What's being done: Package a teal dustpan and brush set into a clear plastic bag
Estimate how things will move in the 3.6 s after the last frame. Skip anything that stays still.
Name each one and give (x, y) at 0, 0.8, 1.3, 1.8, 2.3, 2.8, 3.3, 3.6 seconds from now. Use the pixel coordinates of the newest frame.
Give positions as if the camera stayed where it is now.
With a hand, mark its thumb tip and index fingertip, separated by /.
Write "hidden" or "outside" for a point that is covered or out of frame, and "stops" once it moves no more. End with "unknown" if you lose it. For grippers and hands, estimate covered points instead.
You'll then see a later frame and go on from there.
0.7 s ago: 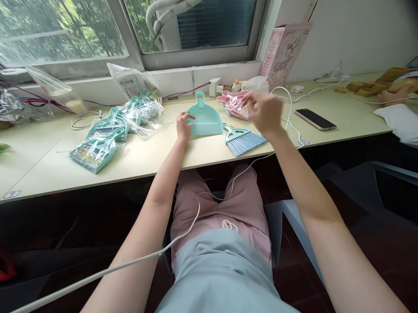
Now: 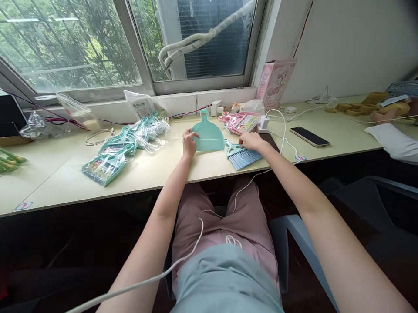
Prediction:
teal hand brush: (242, 156) (250, 136) (215, 143) (217, 144) (216, 143) (213, 140) stops
left hand: (192, 142)/(200, 139) (188, 137)/(189, 125) (196, 146)/(202, 139) (194, 143)/(202, 135) (190, 139)/(194, 127) (195, 138)/(198, 128) (204, 133)/(199, 128) (203, 133)/(200, 134)
right hand: (241, 148)/(241, 146) (247, 122)/(245, 121) (225, 133)/(223, 131) (226, 133)/(225, 134) (223, 132)/(224, 136) (219, 131)/(222, 125) (221, 127)/(222, 127) (220, 128)/(220, 131)

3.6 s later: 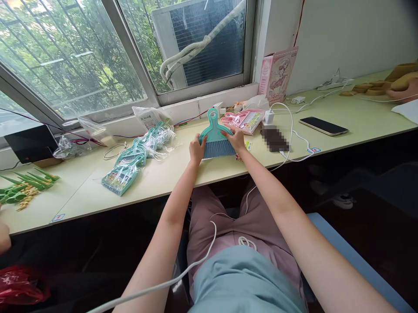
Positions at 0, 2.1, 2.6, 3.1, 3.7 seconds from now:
teal dustpan: (216, 138) (219, 139) (220, 140) (220, 139) (206, 138)
teal hand brush: (217, 140) (219, 139) (220, 140) (220, 140) (206, 139)
colorful label card: (246, 149) (246, 149) (246, 149) (246, 149) (246, 157)
left hand: (206, 136)/(204, 137) (205, 135)/(204, 139) (207, 135)/(206, 138) (210, 134)/(211, 138) (197, 136)/(198, 142)
right hand: (221, 130)/(222, 132) (210, 126)/(210, 127) (213, 123)/(218, 129) (213, 126)/(214, 125) (239, 151)/(239, 143)

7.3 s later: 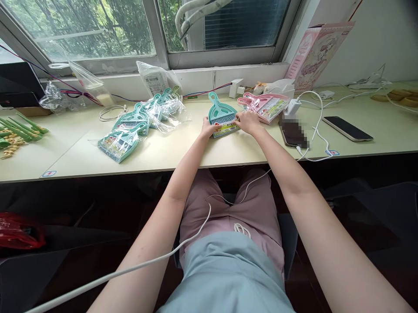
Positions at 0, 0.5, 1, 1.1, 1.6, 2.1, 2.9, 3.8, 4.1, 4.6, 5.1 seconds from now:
teal dustpan: (223, 116) (221, 116) (214, 108) (213, 109) (219, 110) (221, 110) (222, 109) (225, 112) (230, 110) (239, 108) (245, 106)
teal hand brush: (223, 117) (222, 117) (215, 109) (214, 110) (220, 111) (222, 111) (222, 110) (225, 112) (230, 110) (239, 108) (245, 106)
colorful label card: (226, 129) (226, 127) (221, 117) (221, 117) (226, 117) (228, 118) (228, 118) (231, 117) (236, 116) (242, 114) (248, 114)
clear plastic bag: (167, 112) (167, 112) (167, 112) (167, 112) (167, 112) (167, 112) (167, 112) (167, 112) (179, 115) (212, 123) (215, 123)
left hand: (222, 126)/(213, 119) (220, 125)/(210, 118) (215, 118)/(202, 111) (214, 118)/(201, 112) (217, 120)/(206, 114) (219, 120)/(208, 115) (219, 120)/(209, 115) (200, 111)/(202, 110) (205, 128)/(203, 122) (210, 118)/(209, 118) (221, 126)/(221, 128)
right hand: (232, 121)/(236, 121) (237, 115)/(238, 107) (234, 110)/(233, 110) (232, 112)/(231, 113) (226, 116)/(228, 116) (229, 117)/(229, 117) (227, 118)/(229, 117) (230, 118)/(233, 117) (234, 118)/(237, 116) (241, 116)/(244, 115) (246, 116)/(250, 115)

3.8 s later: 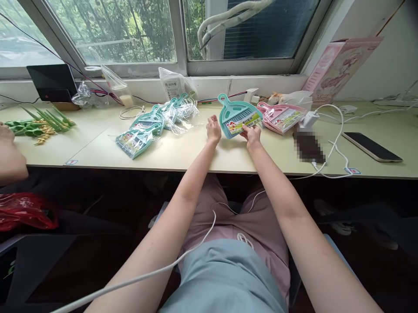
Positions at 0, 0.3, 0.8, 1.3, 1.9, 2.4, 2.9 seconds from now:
teal dustpan: (239, 117) (244, 116) (253, 115) (259, 114) (258, 115) (256, 115) (245, 119)
teal hand brush: (239, 117) (244, 116) (253, 115) (259, 114) (258, 115) (256, 115) (245, 119)
colorful label card: (244, 123) (250, 122) (256, 121) (262, 121) (261, 121) (258, 121) (250, 123)
clear plastic bag: (181, 116) (193, 117) (225, 127) (228, 128) (217, 126) (220, 121) (213, 121)
left hand: (214, 115)/(216, 114) (217, 132)/(216, 126) (223, 122)/(222, 123) (234, 131)/(234, 133) (234, 130)/(229, 135) (221, 134)/(230, 135) (219, 131)/(220, 129)
right hand: (243, 124)/(247, 123) (247, 124)/(251, 122) (255, 123)/(258, 122) (260, 123)/(264, 123) (261, 123)/(263, 123) (257, 125)/(262, 123) (248, 125)/(251, 122)

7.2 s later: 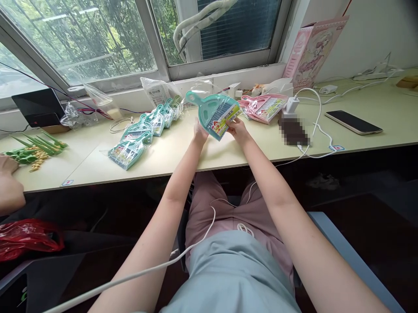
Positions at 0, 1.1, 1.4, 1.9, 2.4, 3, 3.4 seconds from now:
teal dustpan: (216, 113) (222, 111) (223, 113) (225, 113) (228, 112) (227, 112) (233, 111)
teal hand brush: (216, 113) (223, 111) (224, 113) (225, 113) (229, 112) (228, 112) (234, 111)
colorful label card: (225, 120) (229, 122) (230, 123) (232, 123) (236, 122) (234, 122) (240, 120)
clear plastic bag: (206, 101) (217, 102) (219, 104) (221, 106) (224, 106) (224, 107) (228, 106)
left hand: (201, 110)/(210, 110) (220, 125)/(209, 111) (221, 127)/(211, 112) (223, 128)/(214, 115) (227, 128)/(202, 110) (219, 125)/(221, 126) (227, 127)/(231, 128)
right hand: (224, 120)/(226, 117) (235, 109)/(231, 114) (237, 108)/(232, 114) (235, 111)/(233, 112) (239, 110)/(237, 112) (238, 111)/(237, 112) (243, 114)/(243, 112)

